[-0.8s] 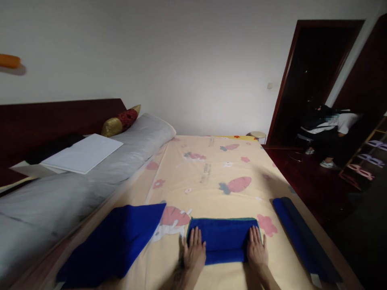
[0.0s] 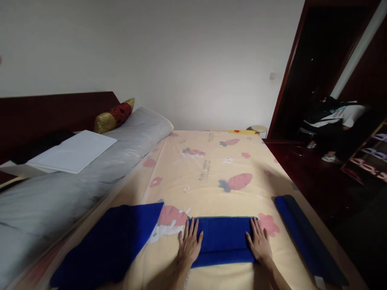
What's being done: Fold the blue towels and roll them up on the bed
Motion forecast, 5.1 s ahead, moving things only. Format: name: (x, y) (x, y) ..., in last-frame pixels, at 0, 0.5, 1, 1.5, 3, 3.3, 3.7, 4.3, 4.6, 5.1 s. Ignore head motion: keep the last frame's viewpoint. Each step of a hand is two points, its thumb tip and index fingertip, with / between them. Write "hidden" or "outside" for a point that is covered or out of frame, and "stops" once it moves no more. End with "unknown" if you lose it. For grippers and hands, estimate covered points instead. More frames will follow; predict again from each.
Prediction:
blue towel with green edging: (224, 240) (224, 241) (224, 237) (225, 252) (225, 251) (225, 250) (224, 241) (225, 239) stops
left hand: (201, 232)/(198, 220) (195, 263)/(198, 247) (189, 264)/(198, 251) (203, 266)/(209, 248) (186, 275)/(190, 257) (186, 275)/(194, 256) (214, 248)/(219, 236) (198, 246)/(198, 232) (188, 259)/(192, 243) (189, 244)/(194, 239)
right hand: (247, 233)/(252, 221) (256, 261)/(254, 242) (262, 262)/(254, 249) (250, 269)/(244, 251) (264, 270)/(261, 253) (262, 266)/(260, 253) (232, 253)/(230, 237) (251, 246)/(251, 231) (260, 252)/(254, 237) (259, 243)/(253, 233)

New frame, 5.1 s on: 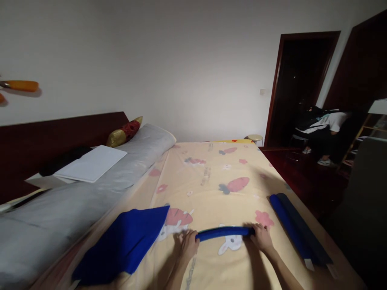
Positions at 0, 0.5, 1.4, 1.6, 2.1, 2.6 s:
blue towel with green edging: (224, 232) (223, 231) (223, 228) (223, 231) (231, 228) (229, 248)
left hand: (194, 239)/(198, 235) (220, 242)/(220, 226) (197, 239)/(202, 225) (192, 241)/(198, 228) (213, 256)/(215, 246) unknown
right hand: (255, 235)/(250, 227) (225, 242)/(225, 226) (248, 233)/(245, 223) (252, 236)/(247, 229) (246, 212)/(245, 205) (230, 235)/(228, 225)

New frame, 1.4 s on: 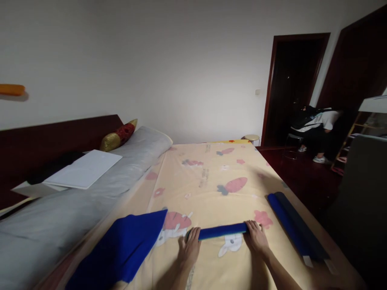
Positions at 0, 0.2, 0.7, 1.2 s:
blue towel with green edging: (223, 230) (223, 234) (231, 230) (229, 251)
left hand: (197, 243)/(201, 229) (191, 245)/(198, 232) (213, 259)/(215, 249) unknown
right hand: (248, 234)/(244, 224) (252, 236)/(247, 230) (245, 213)/(243, 207) (230, 237)/(227, 228)

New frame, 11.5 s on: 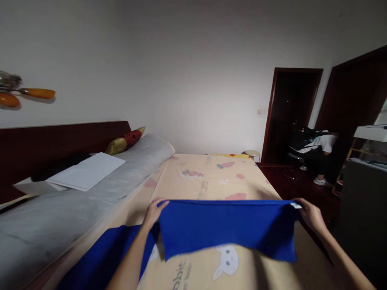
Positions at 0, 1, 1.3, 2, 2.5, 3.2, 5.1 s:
plain blue towel: (227, 226) (225, 249) (224, 256) stops

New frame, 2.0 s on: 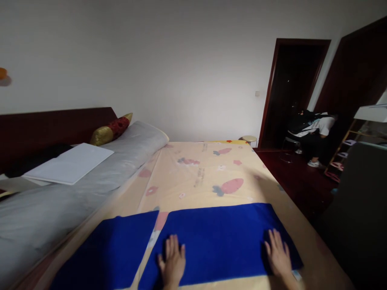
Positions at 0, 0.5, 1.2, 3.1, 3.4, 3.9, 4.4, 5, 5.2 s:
plain blue towel: (223, 242) (223, 242) (223, 242) (223, 242) (223, 242) (220, 241) (223, 219) (218, 203) (222, 243)
left hand: (184, 246)/(181, 233) (179, 247)/(174, 235) (202, 222)/(201, 212) (227, 223)/(225, 212) (225, 209)/(224, 201) (222, 204)/(222, 204) (216, 181)/(215, 183) (164, 182)/(167, 177) (176, 196)/(178, 191)
right hand: (266, 243)/(270, 231) (271, 237)/(273, 227) (241, 219)/(240, 211) unknown

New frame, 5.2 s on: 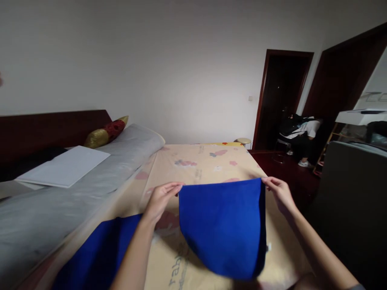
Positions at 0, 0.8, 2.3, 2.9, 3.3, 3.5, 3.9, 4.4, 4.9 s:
plain blue towel: (223, 227) (217, 218) (218, 236) stops
left hand: (182, 189)/(182, 186) (193, 244)/(192, 246) (202, 262)/(198, 246) (213, 250)/(214, 235) (198, 255)/(198, 240) (214, 245)/(215, 231) (215, 242)/(215, 230) (214, 241)/(214, 228) (211, 216)/(211, 208)
right hand: (262, 181)/(262, 183) (247, 232)/(252, 238) (237, 252)/(240, 236) (220, 247)/(218, 235) (239, 244)/(240, 230) (220, 238)/(219, 226) (217, 240)/(216, 228) (222, 233)/(222, 223) (219, 216)/(218, 209)

